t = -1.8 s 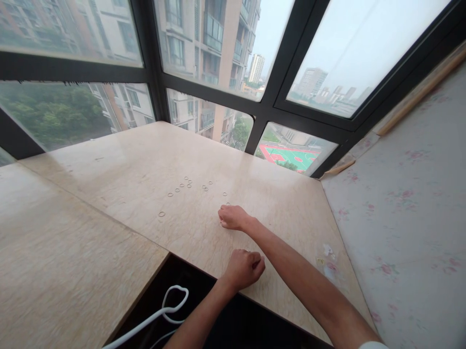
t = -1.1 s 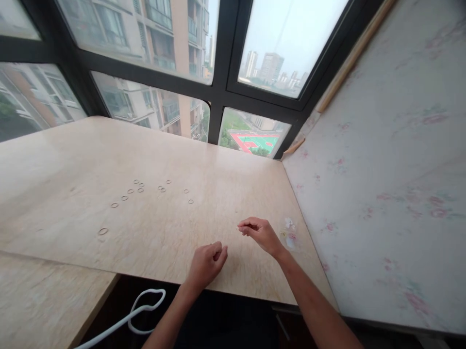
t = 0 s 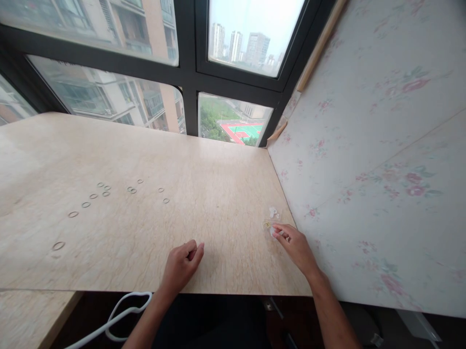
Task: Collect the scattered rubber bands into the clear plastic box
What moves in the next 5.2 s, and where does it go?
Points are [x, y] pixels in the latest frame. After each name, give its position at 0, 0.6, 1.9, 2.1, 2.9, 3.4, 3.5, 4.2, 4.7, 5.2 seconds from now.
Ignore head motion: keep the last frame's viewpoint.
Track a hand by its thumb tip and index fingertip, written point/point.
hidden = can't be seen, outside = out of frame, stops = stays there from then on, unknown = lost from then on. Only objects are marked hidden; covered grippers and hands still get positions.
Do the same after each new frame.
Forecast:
small rubber band: [94, 196] [94, 196] [92, 198] [94, 202] [250, 206] [275, 226] hidden hidden hidden hidden
left hand: [201, 246]/[188, 260] [196, 239]/[185, 249] [92, 201]/[90, 204] [91, 202]/[89, 204] [245, 209]/[248, 209] [271, 232]/[275, 229] [272, 232]/[275, 229] [236, 241]/[236, 241] [212, 250]/[214, 251] [206, 249]/[210, 250]
right hand: [275, 232]/[272, 227] [253, 261]/[247, 262] unknown

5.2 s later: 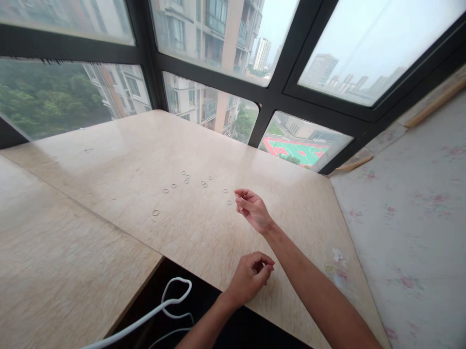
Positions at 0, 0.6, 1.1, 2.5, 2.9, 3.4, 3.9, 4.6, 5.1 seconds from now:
small rubber band: [226, 191] [226, 191] [229, 193] [352, 275] hidden hidden hidden hidden hidden
left hand: [272, 266]/[275, 269] [270, 267]/[274, 268] [269, 267]/[274, 268] [275, 264]/[272, 262] [284, 267]/[279, 264] [312, 282]/[313, 285] [311, 282]/[313, 291] [318, 289]/[314, 300] [314, 285]/[312, 294]
right hand: [237, 200]/[236, 193] [227, 193]/[226, 188] [230, 197]/[229, 198] [362, 285]/[353, 277] [346, 283]/[338, 277] [316, 281]/[305, 278] [313, 287]/[305, 283] [312, 289]/[306, 288] [311, 288]/[303, 287]

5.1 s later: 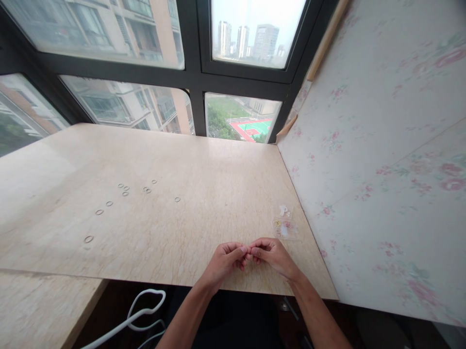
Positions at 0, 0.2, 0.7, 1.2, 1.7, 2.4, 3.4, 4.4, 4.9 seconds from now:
left hand: [248, 248]/[251, 255] [249, 248]/[252, 257] [250, 250]/[251, 259] [247, 248]/[249, 256] [254, 252]/[249, 257] [244, 242]/[240, 250] [225, 244]/[227, 248] [82, 253]/[81, 237] [84, 242]/[94, 233]
right hand: [250, 250]/[247, 251] [250, 251]/[248, 252] [249, 254]/[250, 254] [249, 252]/[248, 253] [248, 250]/[248, 252] [253, 245]/[252, 247] [260, 249]/[259, 257] unknown

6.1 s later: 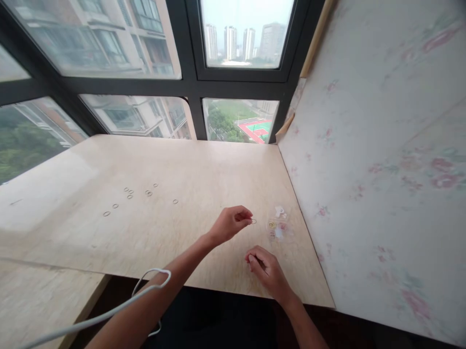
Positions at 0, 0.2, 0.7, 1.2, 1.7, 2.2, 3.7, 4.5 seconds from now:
large brown rubber band: [253, 221] [275, 225] hidden hidden hidden hidden hidden hidden
small rubber band: [155, 184] [155, 184] [155, 184] [155, 184] [155, 184] [155, 184] [278, 228] hidden
left hand: [252, 222]/[251, 219] [272, 226]/[274, 226] [246, 226]/[248, 230] [200, 259]/[199, 263] [180, 287]/[185, 287] [181, 285]/[183, 284] [180, 282]/[187, 279] [160, 239]/[163, 238]
right hand: [250, 256]/[247, 264] [250, 256]/[246, 263] [248, 258]/[242, 261] [226, 249]/[229, 257] [160, 201]/[159, 194] [155, 188]/[149, 184] [280, 228]/[280, 227] [264, 255]/[260, 257]

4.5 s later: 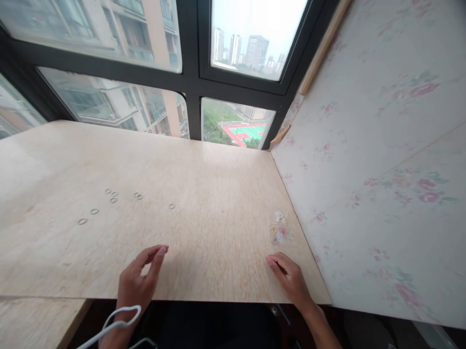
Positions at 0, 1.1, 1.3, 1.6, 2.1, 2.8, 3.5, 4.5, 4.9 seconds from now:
small rubber band: [82, 221] [81, 220] [96, 219] [155, 217] [241, 224] [280, 232] hidden hidden hidden
left hand: [164, 250]/[164, 248] [80, 225]/[82, 216] [94, 222]/[91, 215] [158, 217]/[151, 211] [243, 224]/[238, 220] [278, 234]/[282, 232] [257, 235]/[263, 232] [220, 288]/[217, 289] [217, 281]/[217, 283]

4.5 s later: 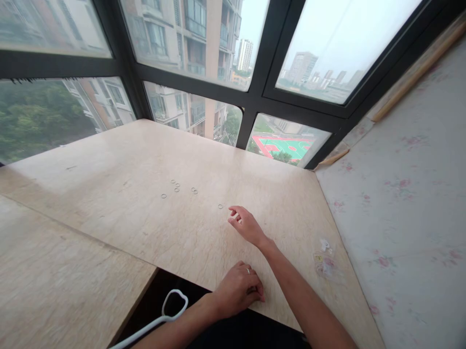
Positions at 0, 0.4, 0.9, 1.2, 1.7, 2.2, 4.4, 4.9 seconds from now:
small rubber band: [220, 207] [222, 209] [236, 216] [268, 233] [338, 266] hidden hidden hidden
small rubber band: [163, 196] [163, 196] [163, 196] [163, 196] [163, 196] [163, 196] [203, 198] [284, 230]
left hand: [264, 298]/[261, 298] [262, 290]/[262, 292] [264, 285]/[258, 291] [263, 288]/[267, 289] [265, 300]/[258, 301] [266, 290]/[259, 294] [206, 198]/[204, 196] [286, 236]/[290, 234]
right hand: [231, 218]/[228, 210] [223, 210]/[222, 214] [239, 214]/[239, 219] [275, 228]/[269, 234] [345, 270]/[343, 277] [351, 276]/[345, 276] [349, 297]/[348, 324] [352, 294]/[348, 321]

